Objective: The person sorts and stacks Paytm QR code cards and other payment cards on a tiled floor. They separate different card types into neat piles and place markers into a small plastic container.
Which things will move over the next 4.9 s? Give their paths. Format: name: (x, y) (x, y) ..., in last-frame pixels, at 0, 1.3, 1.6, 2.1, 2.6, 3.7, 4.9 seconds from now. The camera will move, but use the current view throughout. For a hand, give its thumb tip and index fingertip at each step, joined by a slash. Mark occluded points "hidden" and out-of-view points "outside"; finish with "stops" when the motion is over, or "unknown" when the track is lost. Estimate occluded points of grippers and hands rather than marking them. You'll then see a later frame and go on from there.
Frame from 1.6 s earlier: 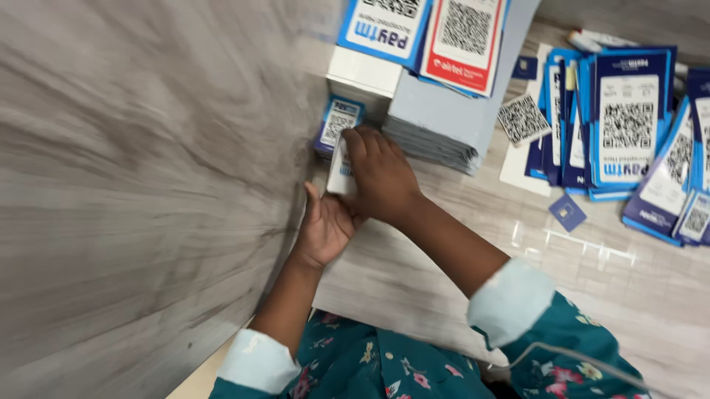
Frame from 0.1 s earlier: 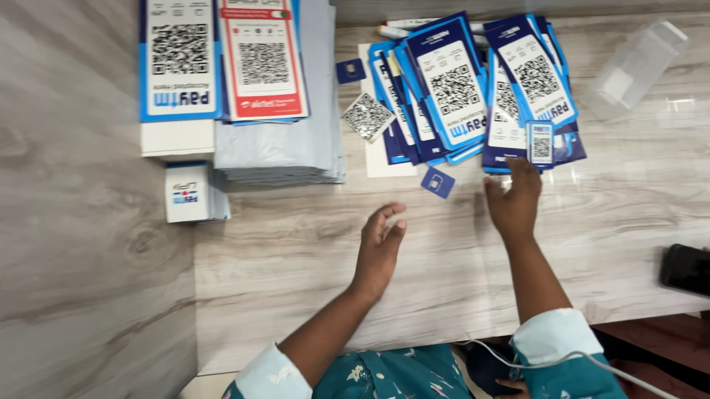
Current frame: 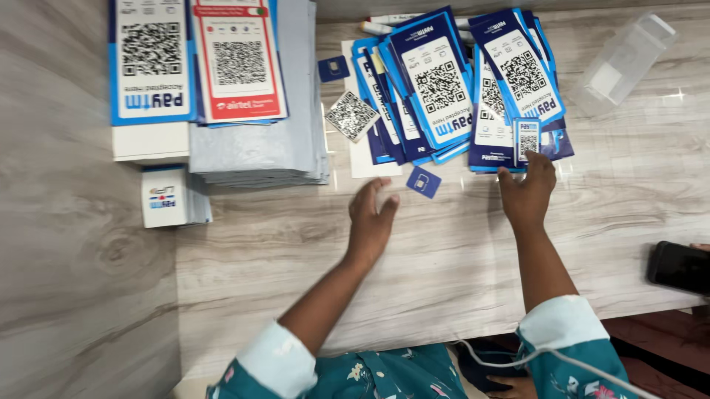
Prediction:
small blue Paytm QR card: (528, 141) (398, 189) (386, 198) stops
bunch of blue Paytm QR cards: (517, 69) (517, 73) (513, 68) (497, 78) (461, 122) (441, 168) (228, 51)
left hand: (396, 196)/(387, 181) (470, 194)/(456, 159) (474, 184)/(460, 150) (478, 176)/(466, 142) (460, 152)/(430, 138) (424, 178)/(421, 168) (224, 146)/(176, 103)
right hand: (499, 172)/(525, 153) (498, 124)/(540, 89) (498, 116)/(524, 98) (484, 116)/(526, 84) (455, 172)/(481, 137) (448, 177)/(452, 165) (254, 87)/(257, 66)

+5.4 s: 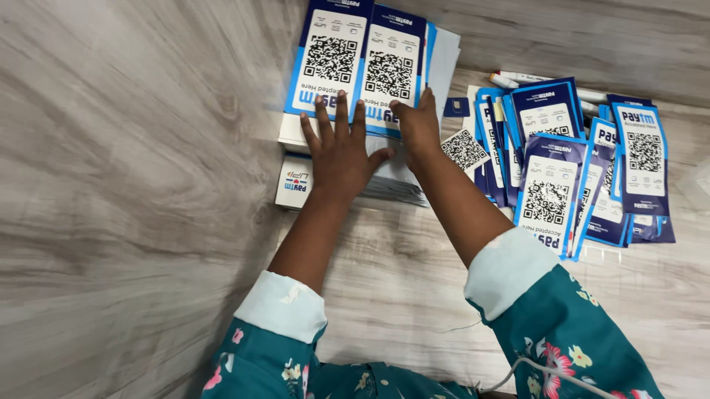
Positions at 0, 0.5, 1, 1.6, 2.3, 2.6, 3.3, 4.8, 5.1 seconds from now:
bunch of blue Paytm QR cards: (390, 73) (406, 122) (406, 122) (406, 122) (406, 122) (406, 122) (406, 122) hidden hidden
bunch of blue Paytm QR cards: (548, 196) (548, 196) (552, 209) (547, 207) (560, 225) (552, 258) (502, 172) (382, 83) (382, 101)
left hand: (392, 153)/(358, 103) (495, 227)/(488, 171) (553, 265)/(530, 214) (551, 257)/(538, 215) (540, 240)/(539, 228) (545, 262)/(546, 233) (483, 233)/(471, 190) (390, 149)/(379, 107) (484, 214)/(489, 174)
right hand: (392, 101)/(422, 83) (495, 191)/(516, 174) (557, 240)/(593, 223) (552, 241)/(593, 223) (576, 244)/(587, 232) (561, 266)/(573, 249) (509, 226)/(535, 198) (431, 160)/(448, 136) (504, 208)/(514, 192)

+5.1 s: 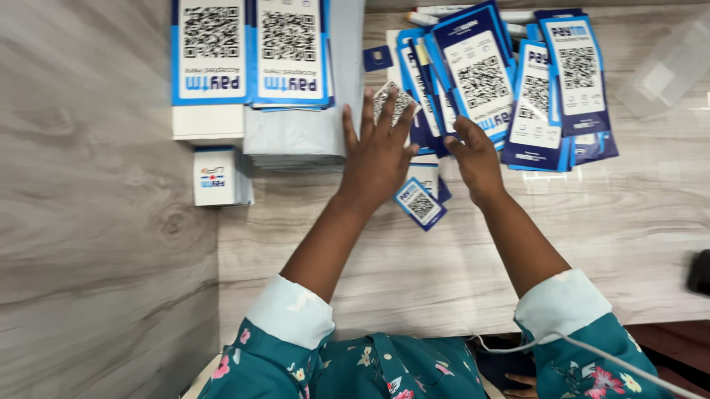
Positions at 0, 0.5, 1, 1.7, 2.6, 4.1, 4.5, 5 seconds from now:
bunch of blue Paytm QR cards: (578, 73) (590, 79) (581, 82) (528, 124) (529, 145) (307, 30) (303, 27) (298, 39)
left hand: (417, 150)/(413, 104) (510, 174)/(525, 136) (560, 148)/(529, 117) (525, 142)/(498, 124) (509, 158)/(509, 138) (307, 143)/(265, 95) (316, 139)/(269, 93) (453, 189)/(430, 138)
right hand: (448, 139)/(458, 119) (577, 111)/(596, 100) (556, 112)/(603, 92) (513, 170)/(555, 135) (536, 168)/(542, 150) (305, 55)/(309, 41) (322, 57)/(357, 36) (463, 149)/(482, 122)

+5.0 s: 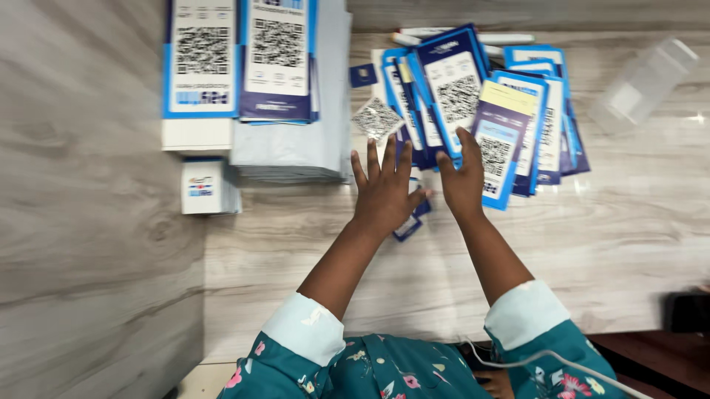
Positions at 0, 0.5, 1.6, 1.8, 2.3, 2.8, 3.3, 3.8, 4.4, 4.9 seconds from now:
bunch of Paytm QR cards with yellow strip: (496, 150) (504, 145) (488, 172) (489, 171) (511, 182) (482, 187) (422, 121) (214, 34) (193, 54) (193, 54)
left hand: (430, 194)/(407, 142) (500, 194)/(468, 157) (478, 188)/(467, 178) (479, 190)/(464, 175) (493, 199)/(491, 189) (452, 197)/(457, 167) (386, 184)/(364, 135) (171, 155)/(105, 111) (225, 165)/(185, 124) (360, 188)/(351, 150)
right hand: (440, 155)/(459, 128) (489, 186)/(539, 161) (506, 196)/(524, 177) (504, 202)/(523, 182) (518, 202)/(526, 177) (472, 203)/(471, 194) (412, 167)/(433, 141) (219, 74)/(232, 38) (215, 82)/(234, 29) (357, 150)/(370, 120)

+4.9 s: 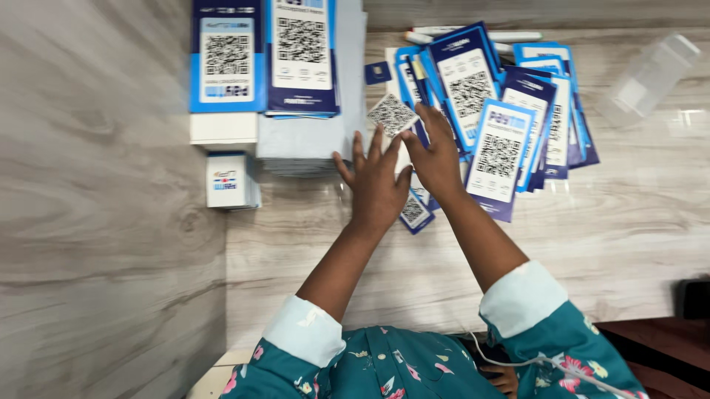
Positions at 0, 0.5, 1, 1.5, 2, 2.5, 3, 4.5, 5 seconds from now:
bunch of blue Paytm QR cards: (498, 158) (510, 152) (517, 158) (515, 184) (539, 165) (534, 178) (526, 168) (301, 45) (298, 42)
left hand: (410, 172)/(401, 135) (495, 210)/(481, 171) (514, 186)/(493, 154) (523, 180)/(501, 166) (548, 150)/(523, 127) (540, 174)/(534, 154) (513, 186)/(510, 170) (309, 142)/(273, 96) (336, 142)/(294, 90)
right hand: (405, 135)/(417, 106) (517, 179)/(545, 155) (531, 180)/(563, 157) (545, 159)/(560, 153) (579, 149)/(590, 135) (545, 189)/(548, 175) (521, 195)/(527, 176) (301, 75)/(318, 72) (366, 81)/(383, 66)

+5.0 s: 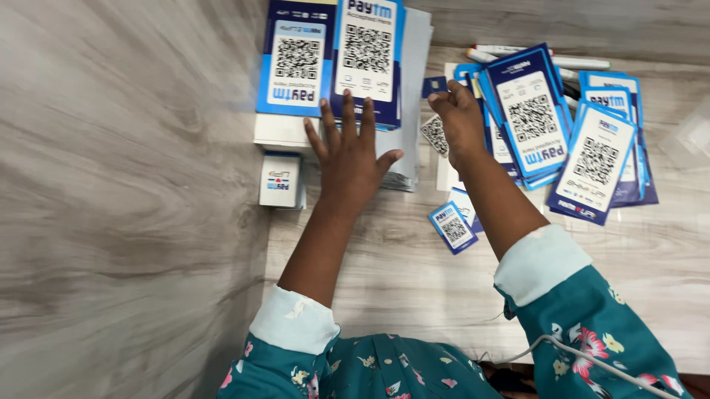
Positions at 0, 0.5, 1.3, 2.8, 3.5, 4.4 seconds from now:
bunch of blue Paytm QR cards: (367, 53) (380, 62) (380, 62) (380, 62) (380, 62) hidden
bunch of Paytm BHIM UPI QR cards: (595, 162) (595, 158) (597, 162) (558, 206) (492, 113) (372, 57)
left hand: (401, 155)/(366, 101) (542, 217)/(519, 166) (618, 201)/(592, 181) (556, 214)/(552, 191) (471, 179)/(449, 138) (378, 147)/(351, 100)
right hand: (433, 97)/(448, 84) (571, 187)/(609, 177) (603, 187)/(643, 171) (566, 223)/(574, 207) (499, 163)/(519, 135) (378, 82)/(383, 73)

